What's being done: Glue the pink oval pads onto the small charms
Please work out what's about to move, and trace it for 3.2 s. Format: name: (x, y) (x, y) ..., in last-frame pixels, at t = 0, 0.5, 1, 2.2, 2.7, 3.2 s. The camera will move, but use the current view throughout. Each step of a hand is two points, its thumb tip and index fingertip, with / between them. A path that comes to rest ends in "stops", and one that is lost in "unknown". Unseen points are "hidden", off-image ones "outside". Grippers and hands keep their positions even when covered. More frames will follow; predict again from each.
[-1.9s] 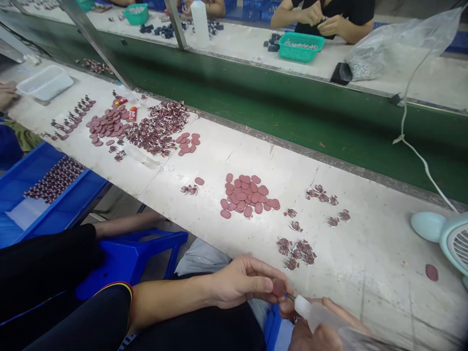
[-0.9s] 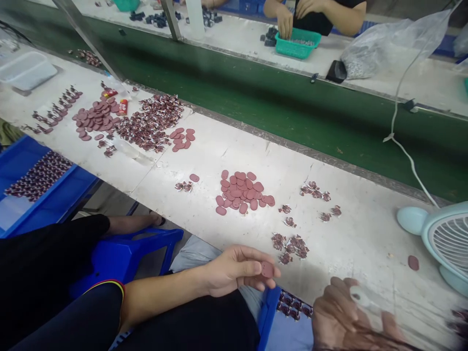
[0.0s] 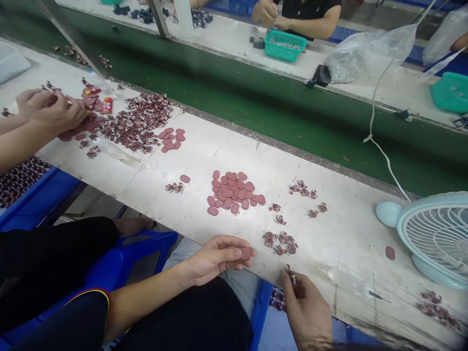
pink oval pad: (246, 253) (248, 259) (257, 274) (262, 274) (291, 311) (310, 337)
small dark red charm: (289, 270) (292, 273) (266, 280) (266, 275) (293, 313) (311, 339)
left hand: (245, 253)/(248, 249) (248, 260)/(251, 255) (255, 282)/(261, 267) (262, 284)/(256, 280) (236, 225)/(242, 224) (233, 233)/(239, 236)
right hand: (282, 271)/(283, 280) (289, 272)/(287, 267) (265, 285)/(263, 279) unknown

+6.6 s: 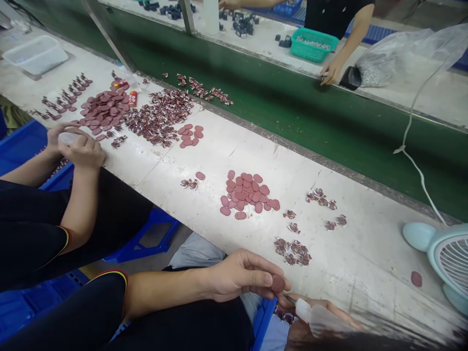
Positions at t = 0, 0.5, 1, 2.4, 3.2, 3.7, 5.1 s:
pink oval pad: (277, 284) (274, 276) (257, 253) (272, 281) (286, 289) hidden hidden
small dark red charm: hidden hidden hidden (282, 282) (295, 293) hidden hidden
left hand: (274, 281)/(282, 276) (271, 272)/(278, 270) (257, 250)/(260, 248) (274, 282)/(264, 286) (281, 289)/(277, 287) (259, 254)/(256, 258) unknown

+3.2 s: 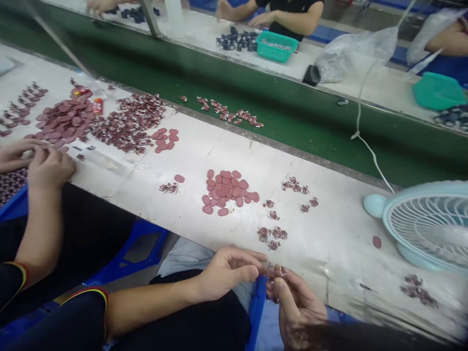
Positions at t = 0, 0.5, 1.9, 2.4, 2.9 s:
bunch of small dark red charms: (230, 113) (230, 113) (230, 113) (270, 128) (271, 129)
left hand: (261, 270)/(260, 270) (243, 244)/(242, 248) unknown

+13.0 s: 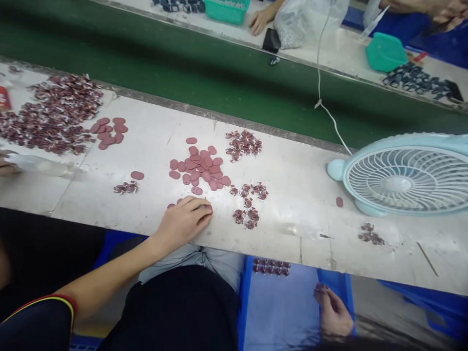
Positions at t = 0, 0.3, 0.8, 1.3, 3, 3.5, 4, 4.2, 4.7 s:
clear glue bottle: (304, 231) (304, 231) (304, 231) (304, 231) hidden hidden hidden (295, 235) (300, 232)
pink oval pad: (320, 291) (295, 273) (294, 269) (293, 268) hidden hidden hidden hidden hidden
small dark red charm: (319, 292) (294, 272) (294, 268) (293, 267) hidden hidden hidden hidden hidden
pink oval pad: hidden hidden (196, 225) (209, 232) (243, 255) (242, 256) (240, 255) (236, 252) (221, 242)
left hand: (210, 213)/(212, 217) (209, 227)/(215, 222) (203, 227)/(210, 222) (208, 235)/(215, 227) (240, 258)/(248, 248) (239, 258)/(248, 249) (236, 259)/(243, 247) (231, 254)/(237, 243) (218, 242)/(226, 234)
right hand: (326, 281)/(324, 287) (294, 266)/(295, 272) (293, 264)/(293, 270) (328, 275)/(311, 281) unknown

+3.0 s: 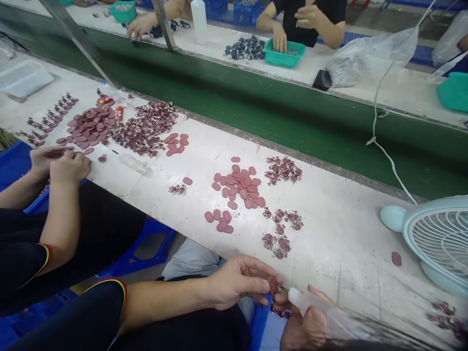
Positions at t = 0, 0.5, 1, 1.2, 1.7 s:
pink oval pad: (273, 286) (272, 286) (270, 285) (266, 280) (251, 264)
left hand: (273, 289)/(277, 280) (271, 288)/(277, 281) (268, 287)/(272, 276) (262, 280)/(266, 270) (250, 263)/(255, 257)

